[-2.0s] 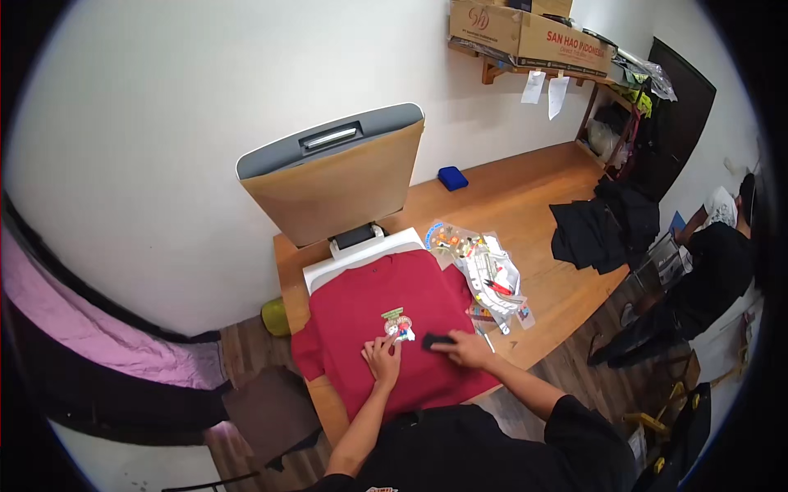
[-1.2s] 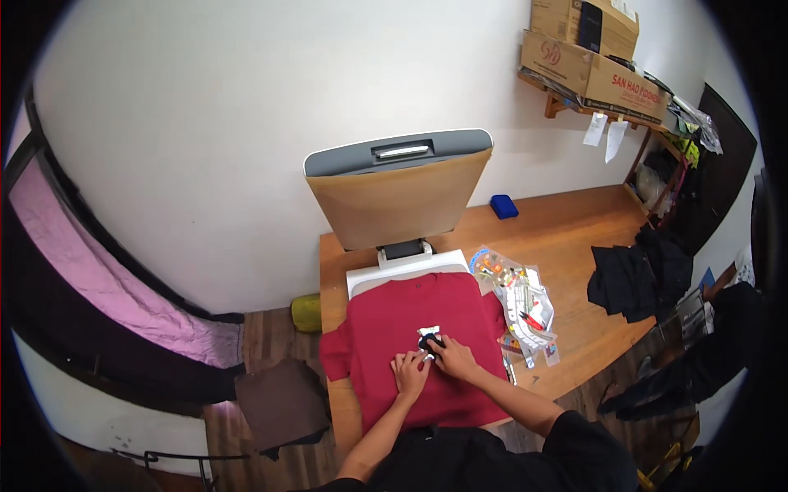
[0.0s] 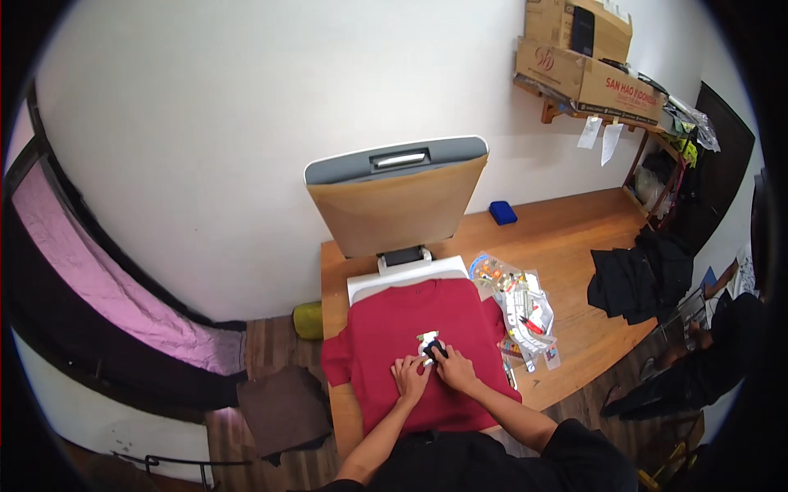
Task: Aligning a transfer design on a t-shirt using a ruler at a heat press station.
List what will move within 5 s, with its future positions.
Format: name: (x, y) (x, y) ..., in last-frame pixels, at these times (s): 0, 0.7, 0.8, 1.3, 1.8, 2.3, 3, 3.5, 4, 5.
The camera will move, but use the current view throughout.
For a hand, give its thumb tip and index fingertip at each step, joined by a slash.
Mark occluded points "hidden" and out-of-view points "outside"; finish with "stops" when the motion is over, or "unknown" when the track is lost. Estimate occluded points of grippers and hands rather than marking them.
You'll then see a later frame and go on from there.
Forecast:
red t-shirt with printed design: (419, 346) (419, 346) (419, 346) (419, 346) (419, 346) (419, 346) (419, 346) (427, 362) (432, 365) (435, 357)
small black rubbing pad: (435, 351) (432, 351) (432, 351) (442, 354) (444, 369) (516, 368) (507, 351) stops
right hand: (437, 365)/(433, 347) (435, 363)/(427, 347) (436, 365)/(427, 349) (448, 367)/(442, 349) (449, 379)/(446, 360) (515, 366)/(517, 357) (502, 391)/(504, 383) (500, 417)/(504, 401) (505, 429)/(504, 417) (546, 345)/(538, 336)

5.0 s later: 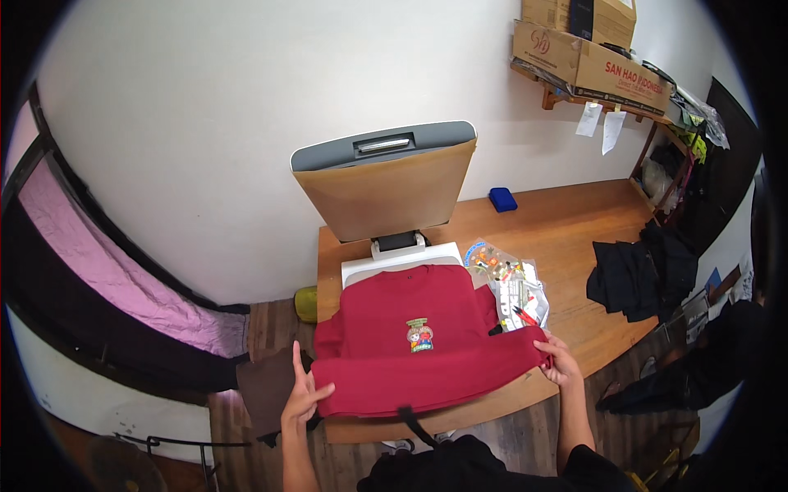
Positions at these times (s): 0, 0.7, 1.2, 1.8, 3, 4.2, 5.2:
red t-shirt with printed design: (419, 344) (412, 318) (409, 317) (408, 312) (604, 253) (628, 287) (628, 287)
left hand: (333, 389)/(300, 342) (361, 326)/(348, 307) (340, 351)/(332, 349) (324, 326)/(330, 318) (588, 265)/(570, 241) (304, 430)/(306, 426) (288, 401)/(288, 399)
right hand: (533, 339)/(526, 329) (469, 299)/(483, 277) (465, 328)/(484, 314) (481, 293)/(481, 286) (657, 228)/(651, 210) (484, 349)/(478, 339) (427, 397)/(427, 389)

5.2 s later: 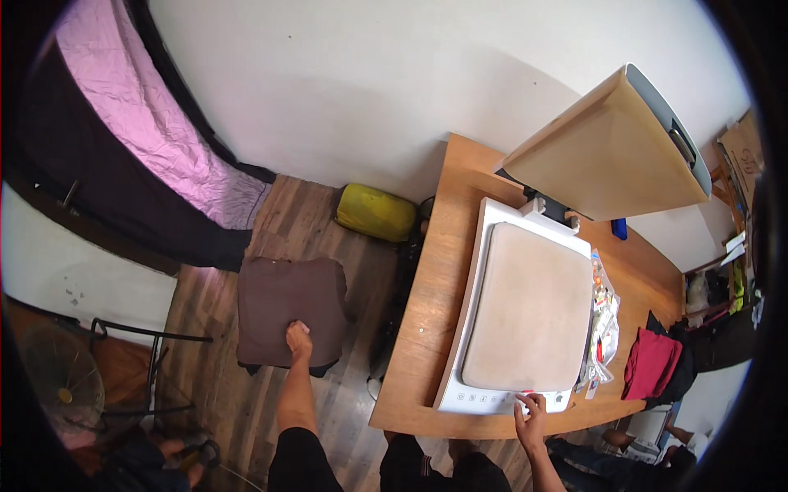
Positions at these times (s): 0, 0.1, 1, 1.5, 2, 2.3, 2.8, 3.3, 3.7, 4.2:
brown t-shirt: (291, 310) (291, 310) (296, 310) (280, 340) outside (621, 475) hidden hidden (596, 380) (485, 368)
left hand: (299, 327)/(301, 325) (297, 328)/(298, 326) (287, 290)/(279, 281) (315, 394)/(315, 377) outside (578, 453)/(593, 440) unknown
right hand: (515, 404)/(518, 395) (517, 407)/(520, 398) (519, 416)/(518, 409) (381, 389)/(374, 358) outside unknown

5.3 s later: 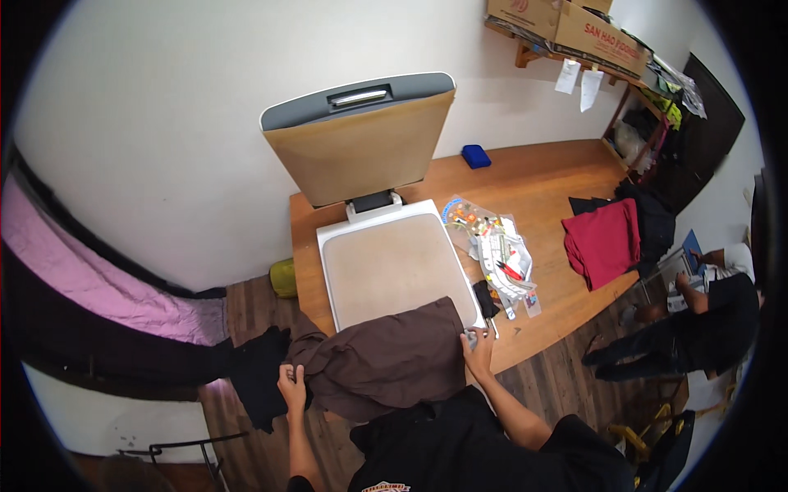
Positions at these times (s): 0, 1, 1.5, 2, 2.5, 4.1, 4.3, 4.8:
brown t-shirt: (382, 359) (386, 361) (404, 356) (421, 343) (428, 336) (396, 355) (399, 353) (378, 347)
left hand: (298, 364)/(290, 371) (293, 367)/(284, 371) (263, 353)/(249, 352) (316, 375)/(305, 353) (305, 371)/(270, 365) (276, 345)/(256, 347) (272, 342)/(267, 333) (263, 197)/(279, 186)
right hand: (464, 331)/(472, 327) (459, 293)/(460, 298) (521, 282)/(531, 260) (543, 281)/(556, 251) (557, 296)/(560, 248) (514, 302)/(513, 287) (527, 286)/(529, 279) (508, 386)/(500, 385)

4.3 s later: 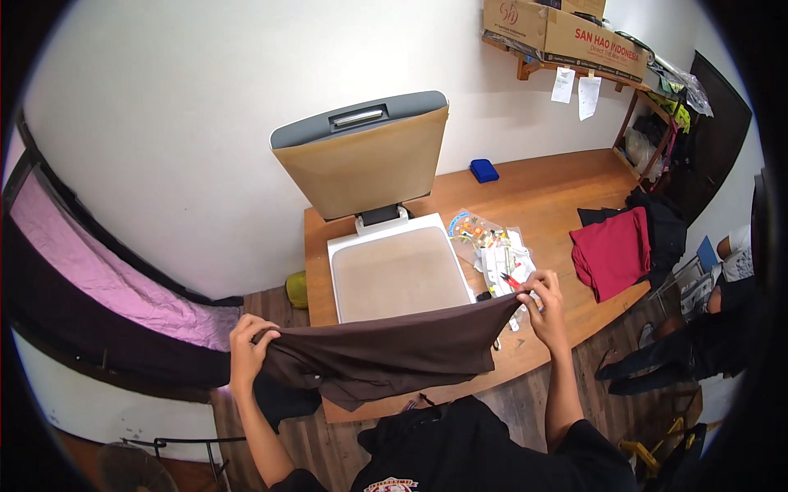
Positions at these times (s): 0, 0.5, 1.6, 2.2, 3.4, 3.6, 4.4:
brown t-shirt: (388, 352) (361, 341) (394, 325) (390, 343) (397, 342) (397, 345) (390, 337)
left hand: (274, 338)/(270, 329) (267, 206)/(279, 197) (351, 409)/(340, 408) (361, 432)/(343, 428) (343, 449)/(334, 450) (340, 451)/(336, 453) (349, 461)/(343, 461)
right hand: (516, 293)/(518, 286) (494, 392)/(488, 390) (356, 331)/(357, 327) (322, 331)/(320, 330) (346, 247)/(349, 229) (344, 250)/(349, 234) (363, 259)/(359, 251)

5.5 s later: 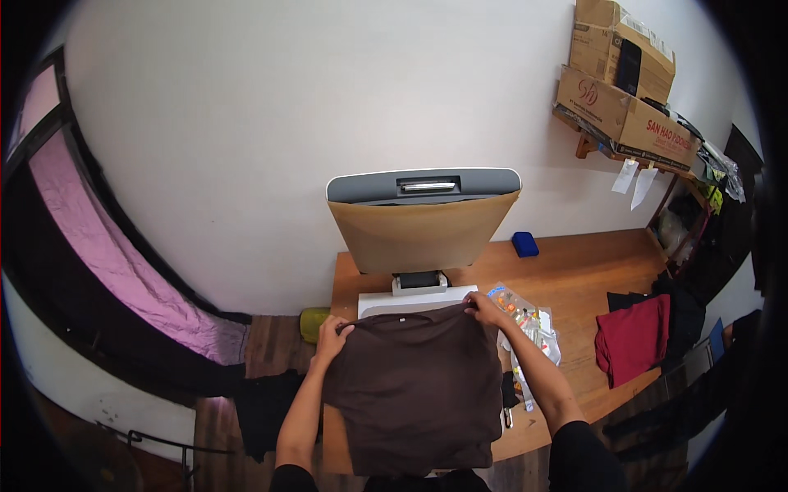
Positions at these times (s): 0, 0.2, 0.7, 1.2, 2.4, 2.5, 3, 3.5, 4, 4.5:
brown t-shirt: (416, 387) (423, 393) (446, 460) outside outside outside outside outside outside (429, 398)
left hand: (350, 329)/(345, 325) (342, 336)/(332, 328) (288, 407)/(270, 406) outside (246, 484)/(210, 475) (246, 480)/(214, 469) (223, 484)/(216, 482) (226, 482)/(214, 480) (253, 491)/(237, 482) (333, 321)/(326, 321)
right hand: (462, 309)/(462, 300) (483, 308)/(485, 299) (571, 387)/(574, 372) outside/(611, 488) (617, 481)/(627, 469) outside/(623, 479) outside/(621, 491) outside outside (509, 299)/(513, 299)

